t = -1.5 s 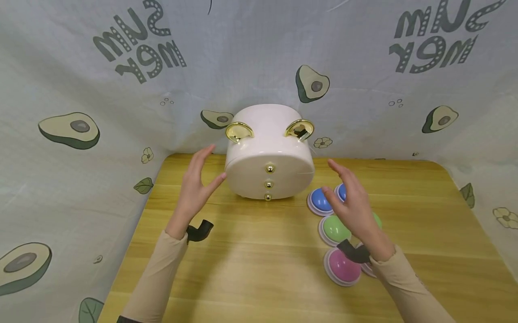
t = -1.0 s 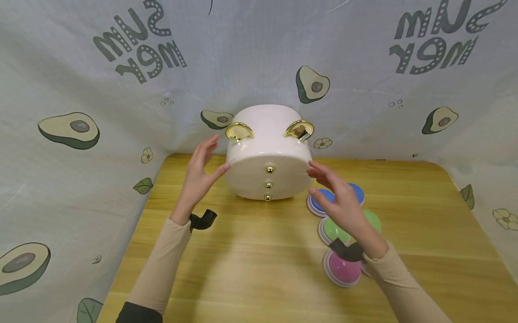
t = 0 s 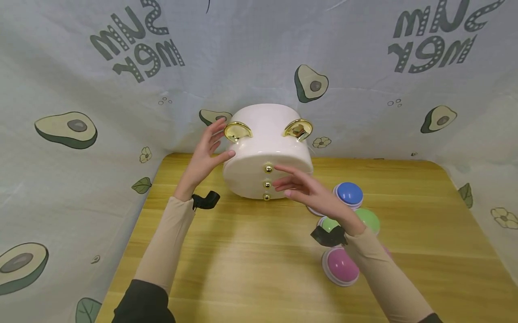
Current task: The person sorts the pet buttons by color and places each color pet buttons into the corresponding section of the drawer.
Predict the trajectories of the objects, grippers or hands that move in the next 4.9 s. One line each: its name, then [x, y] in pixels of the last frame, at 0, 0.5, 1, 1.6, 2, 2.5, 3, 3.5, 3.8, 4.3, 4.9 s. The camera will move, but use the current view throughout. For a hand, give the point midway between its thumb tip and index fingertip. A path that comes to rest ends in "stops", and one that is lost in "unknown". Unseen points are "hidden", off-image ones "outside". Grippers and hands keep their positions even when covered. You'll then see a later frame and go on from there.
white drawer with gold knob: [268, 167] [268, 167] [268, 167] [268, 167] [268, 166] [267, 168] [267, 172] [267, 177] [267, 180] [267, 184] [268, 188]
left hand: [237, 135] [247, 134] [254, 136] [253, 136] stops
right hand: [289, 181] [280, 180] [276, 179] [275, 175] [275, 175] [275, 178] [275, 186] [275, 198] [275, 204] [277, 216] [279, 223]

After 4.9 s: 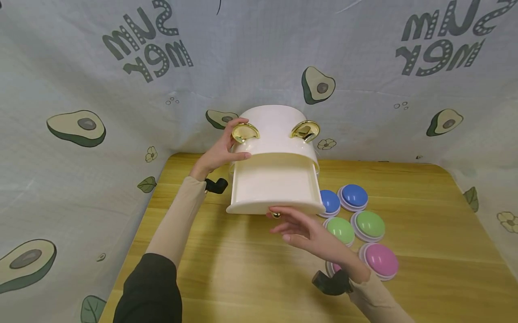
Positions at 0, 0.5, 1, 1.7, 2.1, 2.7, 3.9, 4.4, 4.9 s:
right hand: [286, 223] [287, 226] [287, 227] [318, 228] [337, 234] [360, 250] [367, 267] [364, 271] [362, 271]

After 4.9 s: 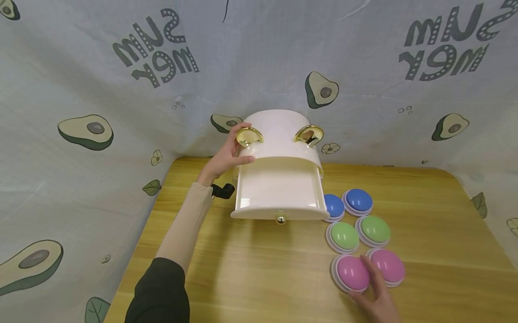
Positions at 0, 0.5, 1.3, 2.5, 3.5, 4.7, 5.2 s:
pink pet button: [350, 273] [350, 273] [353, 272] [372, 230] [355, 206] [313, 188] [285, 182]
right hand: [367, 276] [364, 274] [369, 271] [392, 229] [374, 205] [328, 185] [298, 179]

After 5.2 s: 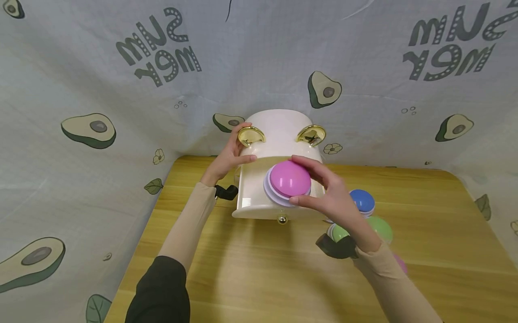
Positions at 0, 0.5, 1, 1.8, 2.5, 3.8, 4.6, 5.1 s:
pink pet button: [287, 182] [264, 177] [260, 177] [259, 183] [263, 194] stops
right hand: [300, 179] [275, 174] [269, 174] [266, 179] [266, 181] [307, 173] [343, 182] [367, 194]

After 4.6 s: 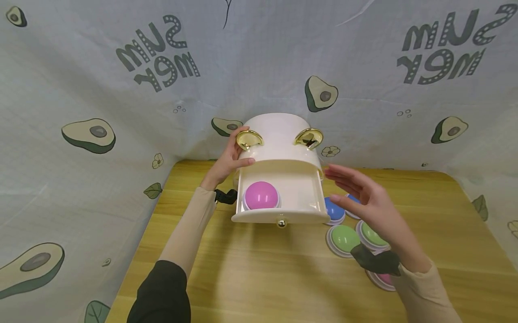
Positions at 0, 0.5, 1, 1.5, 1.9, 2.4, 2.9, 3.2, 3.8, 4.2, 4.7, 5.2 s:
right hand: [340, 184] [363, 195] [382, 207] [399, 219] [407, 230] [417, 240] [419, 253] [416, 258] [412, 264] [409, 265] [404, 265] [402, 265]

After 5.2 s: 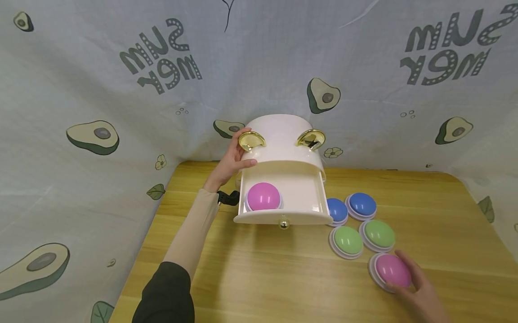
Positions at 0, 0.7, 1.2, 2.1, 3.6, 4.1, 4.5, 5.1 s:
pink pet button: [391, 272] [391, 272] [396, 270] [399, 242] [364, 199] [350, 192] [340, 187] [324, 184]
right hand: [406, 267] [405, 268] [410, 266] [416, 239] [378, 197] [364, 188] [353, 184] [336, 181]

